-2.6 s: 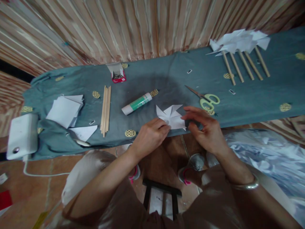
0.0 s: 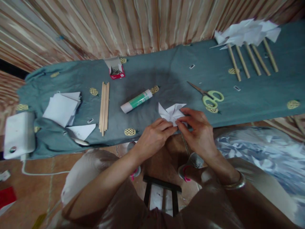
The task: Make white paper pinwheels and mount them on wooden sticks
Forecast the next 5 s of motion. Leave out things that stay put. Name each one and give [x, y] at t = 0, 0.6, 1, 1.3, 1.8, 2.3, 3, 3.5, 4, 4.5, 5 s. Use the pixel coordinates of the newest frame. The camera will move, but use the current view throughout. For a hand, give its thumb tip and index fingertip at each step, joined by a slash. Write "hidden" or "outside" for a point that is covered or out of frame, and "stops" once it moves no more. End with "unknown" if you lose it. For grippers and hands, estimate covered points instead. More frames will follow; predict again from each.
left hand: [172, 133]/[178, 130] [171, 131]/[178, 128] [171, 130]/[179, 128] [171, 130]/[178, 128] [171, 130]/[178, 127] [171, 130]/[178, 128] [171, 132]/[176, 128] [172, 130]/[173, 124] stops
right hand: [179, 122]/[176, 122] [179, 122]/[175, 122] [179, 121]/[176, 120] [181, 121]/[173, 118] [181, 124]/[171, 121] [180, 123]/[172, 120] [175, 124]/[169, 119] stops

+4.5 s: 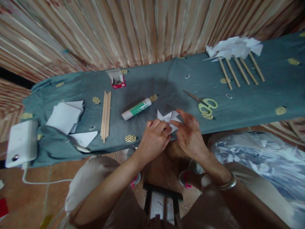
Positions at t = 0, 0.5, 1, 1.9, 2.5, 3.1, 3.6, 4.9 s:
left hand: [171, 135]/[172, 131] [171, 135]/[172, 130] [171, 135]/[172, 130] [157, 123]/[157, 116] [164, 118]/[165, 116] [168, 124]/[162, 112] [168, 120]/[163, 113] [173, 120]/[168, 114]
right hand: [178, 129]/[169, 124] [177, 129]/[169, 125] [179, 130]/[170, 123] [174, 127]/[168, 125] [172, 129]/[165, 122] [171, 135]/[164, 124] [169, 131]/[170, 127] [175, 123]/[176, 127]

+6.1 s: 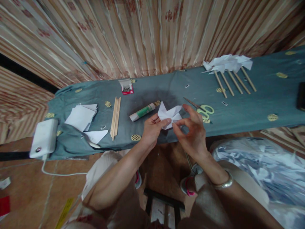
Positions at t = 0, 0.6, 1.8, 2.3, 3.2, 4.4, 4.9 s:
white paper pinwheel: [169, 117] [171, 116] [185, 122] [189, 120] [190, 125] [65, 99] [75, 98]
left hand: [173, 120]/[170, 114] [173, 117]/[168, 110] [191, 124]/[185, 112] [194, 123]/[190, 117] [193, 128]/[192, 115] [63, 100]/[63, 100] [72, 100]/[76, 98]
right hand: [175, 124]/[176, 127] [177, 119]/[182, 108] [185, 124]/[194, 102] [190, 122]/[196, 103] [190, 126]/[194, 111] [125, 88]/[125, 89] [120, 89]/[120, 84]

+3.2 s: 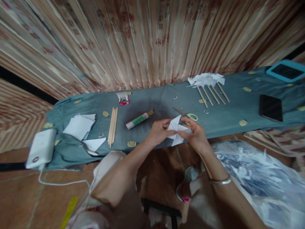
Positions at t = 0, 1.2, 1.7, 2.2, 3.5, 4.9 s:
white paper pinwheel: [176, 130] [70, 112] [79, 110] [85, 111] [126, 111] [158, 114]
left hand: [178, 133]/[178, 122] [69, 113]/[68, 112] [78, 112]/[80, 110] [83, 113]/[84, 111] [126, 113]/[123, 107] [160, 116]/[156, 110]
right hand: [176, 131]/[179, 119] [121, 99]/[121, 100] [117, 100]/[117, 95] unknown

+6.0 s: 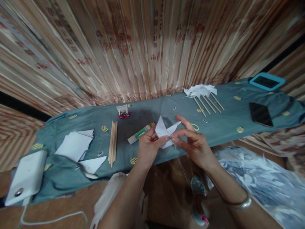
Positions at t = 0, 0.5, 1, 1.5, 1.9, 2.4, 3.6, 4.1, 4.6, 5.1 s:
white paper pinwheel: [167, 133] [167, 133] [167, 133] [166, 134] [166, 134] [167, 134] [172, 141] stops
left hand: [171, 136]/[165, 126] [172, 137]/[166, 127] [173, 139]/[166, 126] [171, 138]/[166, 125] [172, 138]/[165, 123] [171, 138]/[164, 128] [174, 142]/[170, 139] stops

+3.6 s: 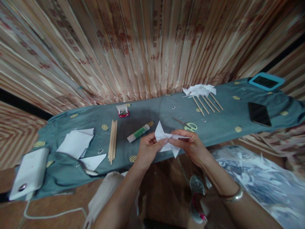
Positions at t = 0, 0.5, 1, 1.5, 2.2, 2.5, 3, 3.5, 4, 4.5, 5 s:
white paper pinwheel: [169, 139] [168, 140] [169, 140] [170, 141] [171, 141] [172, 140] [171, 140] [171, 141] [169, 142] [165, 142] [163, 142]
left hand: [171, 140]/[168, 137] [171, 140]/[167, 138] [172, 141]/[168, 138] [173, 141]/[168, 139] [174, 141]/[169, 140] [174, 141]/[169, 137] [176, 143]/[170, 137] [175, 143]/[169, 137] [173, 143]/[168, 137] [169, 143]/[163, 136] [166, 143]/[161, 136]
right hand: [169, 141]/[170, 138] [169, 141]/[170, 138] [169, 142]/[171, 140] [171, 142]/[171, 140] [172, 143]/[171, 140] [172, 143]/[171, 137] [171, 143]/[173, 136] [170, 142]/[172, 138] [169, 145]/[169, 139] [164, 145]/[164, 139] [163, 144]/[163, 139]

